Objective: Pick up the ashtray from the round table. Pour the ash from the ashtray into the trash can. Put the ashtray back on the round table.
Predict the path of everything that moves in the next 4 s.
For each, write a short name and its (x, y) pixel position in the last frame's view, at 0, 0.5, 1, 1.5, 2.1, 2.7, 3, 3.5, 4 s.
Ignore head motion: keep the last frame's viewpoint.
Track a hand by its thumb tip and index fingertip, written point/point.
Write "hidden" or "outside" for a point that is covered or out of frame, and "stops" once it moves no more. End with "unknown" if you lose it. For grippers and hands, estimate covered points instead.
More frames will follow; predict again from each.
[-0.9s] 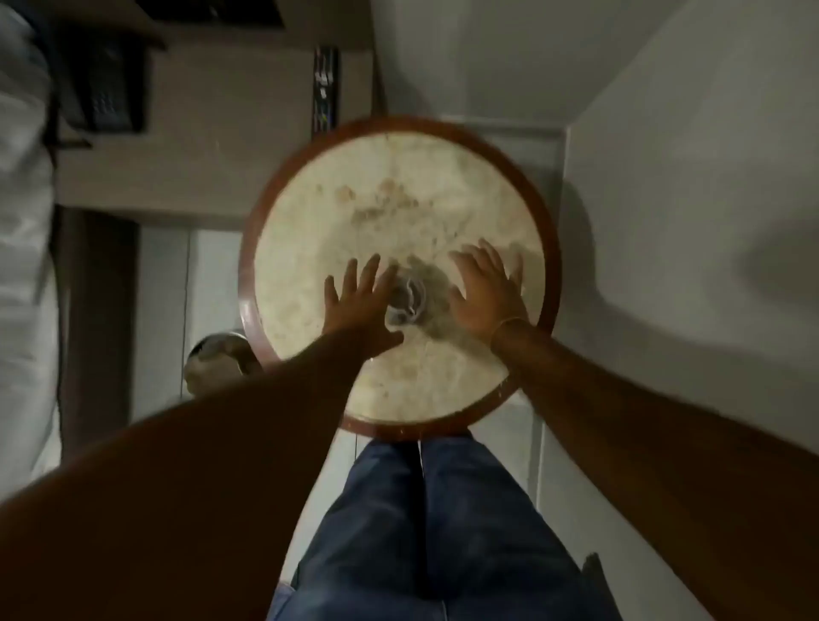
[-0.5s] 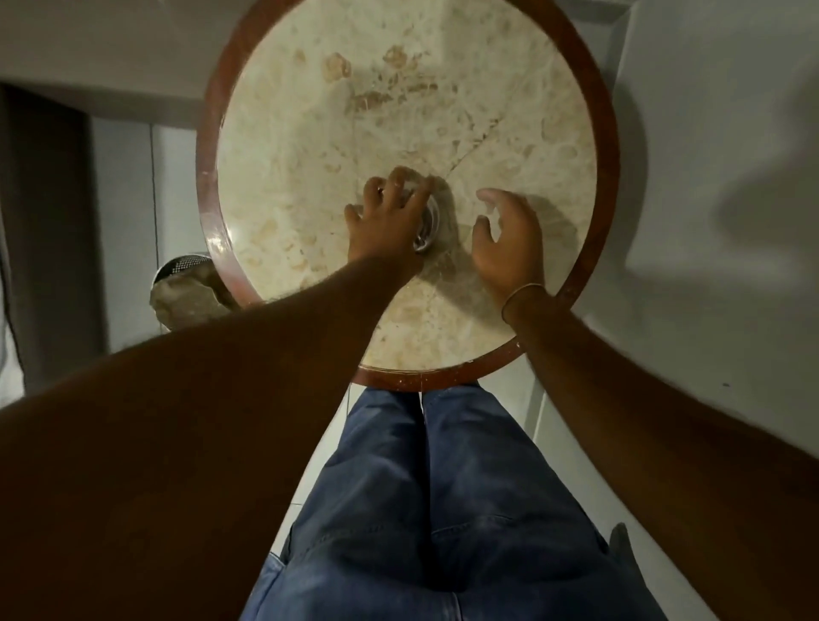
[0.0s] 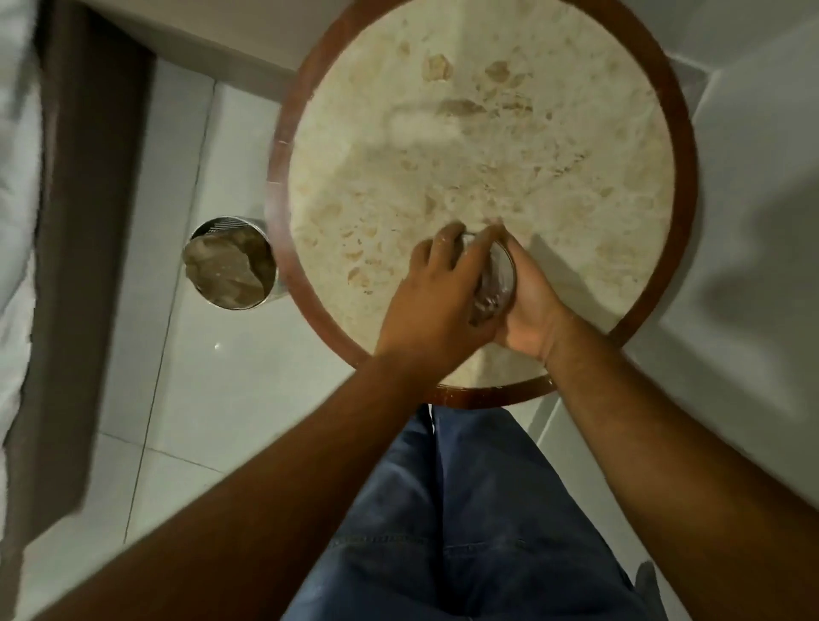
steel ashtray lid with center hole: (477, 274) (299, 372) (265, 409) (256, 409) (247, 403) (233, 396) (223, 400) (168, 328) (410, 259)
steel ashtray bowl: (482, 280) (326, 274) (156, 284) (168, 294) (113, 288) (140, 282) (178, 285) (235, 290) (422, 261)
left hand: (502, 318)/(486, 225) (349, 375)/(279, 317) (292, 397)/(233, 383) (274, 396)/(223, 389) (268, 390)/(219, 386) (254, 382)/(206, 382) (242, 384)/(194, 387) (219, 337)/(130, 281) (453, 302)/(417, 192)
right hand: (493, 223)/(443, 246) (318, 211)/(289, 261) (137, 310)/(134, 256) (159, 317)/(141, 267) (114, 309)/(88, 259) (129, 305)/(125, 261) (156, 310)/(163, 270) (179, 263)/(223, 271) (453, 212)/(401, 235)

